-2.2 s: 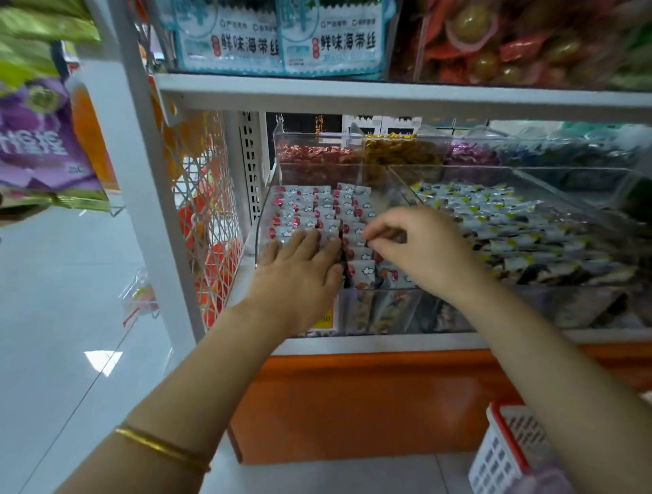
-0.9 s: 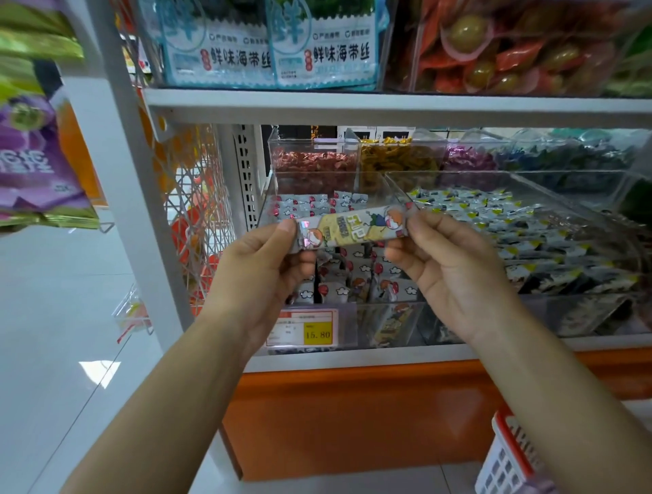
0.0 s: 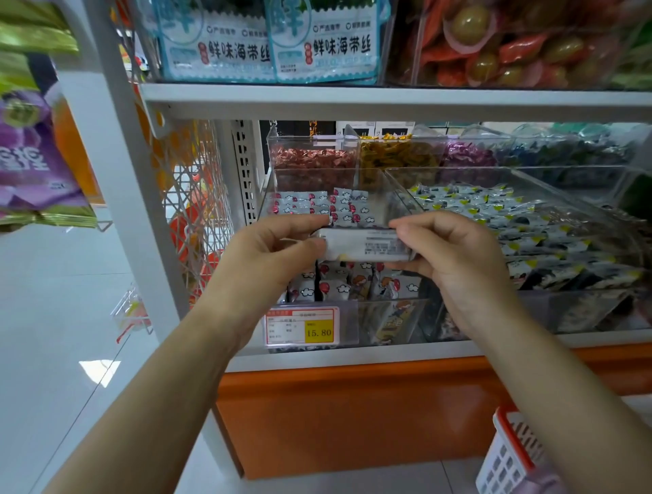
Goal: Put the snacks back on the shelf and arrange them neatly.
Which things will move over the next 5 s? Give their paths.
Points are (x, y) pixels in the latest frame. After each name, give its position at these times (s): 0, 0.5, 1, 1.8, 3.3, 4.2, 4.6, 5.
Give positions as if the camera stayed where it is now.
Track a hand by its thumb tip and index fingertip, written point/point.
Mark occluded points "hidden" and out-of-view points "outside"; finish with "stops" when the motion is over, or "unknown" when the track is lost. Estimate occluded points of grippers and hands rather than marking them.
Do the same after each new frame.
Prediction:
cartoon-printed snack bar: (362, 244) (355, 256) (370, 246) (366, 234) (359, 302) stops
cartoon-printed snack bar: hidden hidden hidden hidden hidden (361, 222) (345, 219) (353, 224)
left hand: (322, 241)/(334, 217) (320, 231)/(317, 255) (322, 230)/(340, 234) (323, 227)/(335, 218) (329, 255)/(342, 242) (299, 213)/(322, 223) (288, 218)/(310, 236) (299, 225)/(322, 200)
right hand: (396, 225)/(388, 232) (383, 227)/(377, 235) (404, 217)/(395, 233) (392, 246)/(385, 205) (346, 256)/(347, 252) (412, 204)/(403, 208) (396, 216)/(393, 214) (394, 217)/(387, 207)

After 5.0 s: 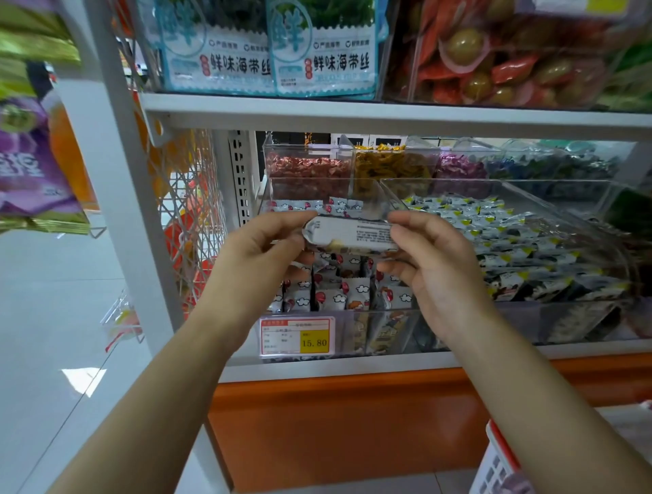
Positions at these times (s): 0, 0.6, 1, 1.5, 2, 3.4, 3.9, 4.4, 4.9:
cartoon-printed snack bar: (349, 234) (355, 263) (342, 266) (351, 269) (399, 236) hidden hidden hidden hidden
cartoon-printed snack bar: hidden hidden hidden hidden hidden hidden (375, 223) (342, 228) (355, 236)
left hand: (296, 235)/(320, 211) (333, 255)/(326, 249) (314, 235)/(311, 261) (318, 249)/(329, 249) (349, 266)/(345, 244) (309, 255)/(328, 253) (320, 234)/(315, 204) (292, 225)/(305, 226) (311, 244)/(318, 241)
right hand: (390, 229)/(383, 218) (372, 233)/(373, 243) (366, 237)/(366, 244) (386, 253)/(373, 256) (417, 215)/(422, 207) (344, 250)/(344, 240) (417, 192)/(413, 201) (381, 237)/(376, 222) (407, 213)/(399, 224)

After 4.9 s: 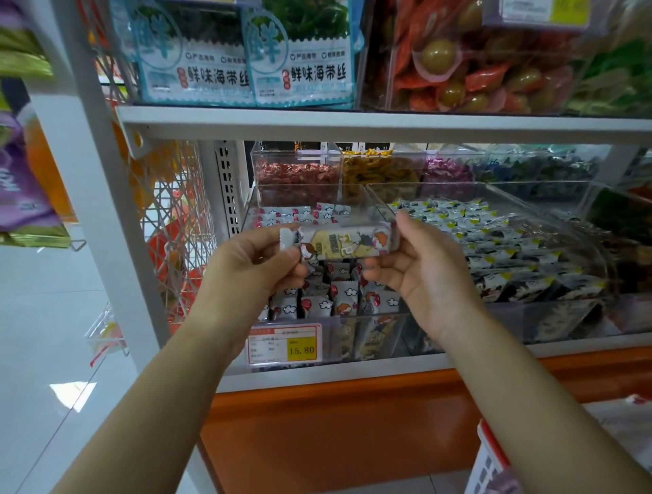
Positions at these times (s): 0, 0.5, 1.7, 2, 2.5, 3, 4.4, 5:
cartoon-printed snack bar: (339, 242) (334, 253) (333, 262) (335, 266) (380, 228) (395, 237) hidden hidden
left hand: (295, 252)/(302, 249) (305, 248)/(309, 227) (322, 261)/(320, 243) (303, 258)/(313, 234) (319, 226)/(305, 206) (345, 276)/(342, 260) (299, 253)/(310, 232) (305, 237)/(302, 218)
right hand: (390, 219)/(382, 230) (358, 240)/(353, 228) (358, 237)/(355, 251) (360, 246)/(355, 257) (398, 220)/(403, 203) (397, 220)/(408, 213) (330, 245)/(327, 234) (400, 208)/(396, 215)

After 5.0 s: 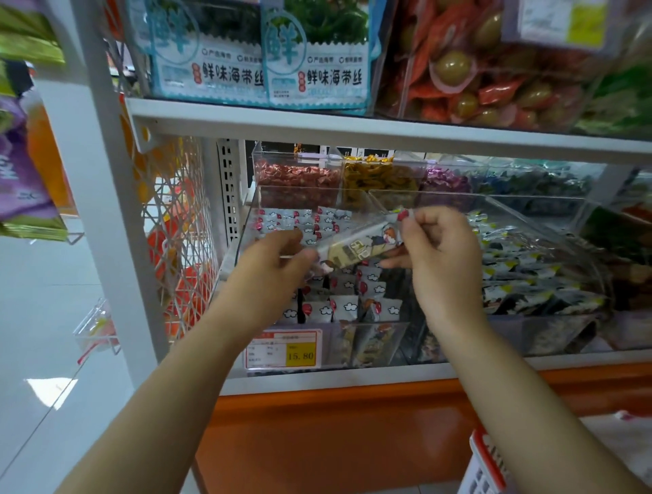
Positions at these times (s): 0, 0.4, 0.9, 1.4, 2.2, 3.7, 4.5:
cartoon-printed snack bar: (360, 243) (340, 236) (344, 235) (346, 243) (353, 264) (377, 231) hidden
left hand: (310, 241)/(307, 222) (286, 223)/(301, 235) (302, 247)/(301, 216) (303, 255)/(320, 223) (339, 257)/(333, 250) (350, 281)/(335, 278) (330, 277)/(317, 250)
right hand: (407, 217)/(403, 223) (385, 240)/(381, 235) (395, 241)/(395, 233) (393, 234)/(385, 229) (376, 235)/(370, 248) (377, 224)/(396, 202) (346, 223)/(329, 228)

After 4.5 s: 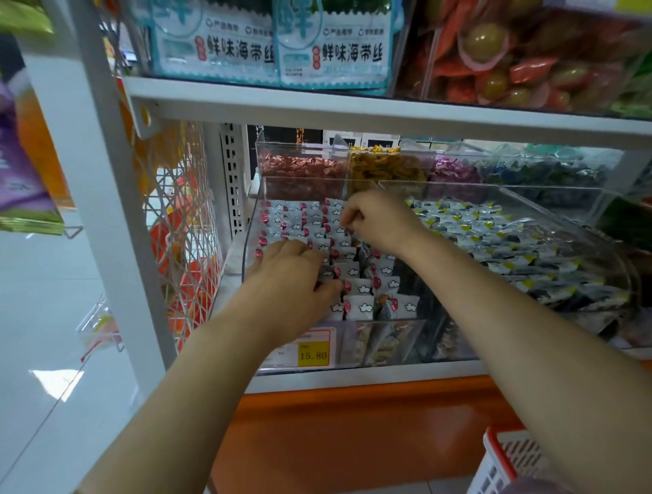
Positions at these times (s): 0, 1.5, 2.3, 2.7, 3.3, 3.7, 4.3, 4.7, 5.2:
cartoon-printed snack bar: hidden (357, 226) (363, 237) (357, 255) (356, 271) (349, 283) (357, 275) (359, 247) (423, 227)
left hand: (342, 273)/(327, 244) (289, 220)/(300, 262) (319, 248)/(329, 214) (327, 247)/(329, 227) (317, 237)/(332, 255) (337, 255)/(319, 282) (335, 268)/(341, 255) (336, 234)/(331, 245) (364, 247)/(352, 237)
right hand: (356, 215)/(338, 220) (403, 238)/(403, 231) (401, 236)/(395, 211) (381, 241)/(376, 233) (383, 239)/(378, 251) (372, 247)/(370, 255) (382, 248)/(377, 264) (375, 251)/(380, 214) (430, 216)/(443, 202)

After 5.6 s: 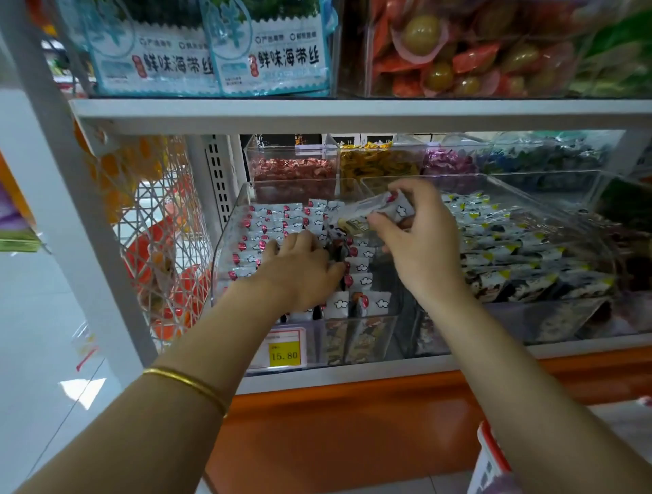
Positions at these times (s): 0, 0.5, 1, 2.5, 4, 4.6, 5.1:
cartoon-printed snack bar: (369, 212) (321, 229) hidden hidden hidden hidden hidden
cartoon-printed snack bar: hidden hidden hidden (320, 229) (332, 251) (316, 274) (314, 268)
left hand: (340, 258)/(326, 258) (334, 268)/(330, 250) (317, 262)/(312, 240) (265, 233)/(266, 235) (301, 260)/(302, 208) (288, 246)/(287, 264) (283, 253)/(293, 248)
right hand: (368, 208)/(384, 181) (312, 226)/(314, 208) (319, 213)/(313, 209) (361, 240)/(367, 234) (358, 236)/(356, 235) (342, 240)/(338, 247) (343, 246)/(336, 260)

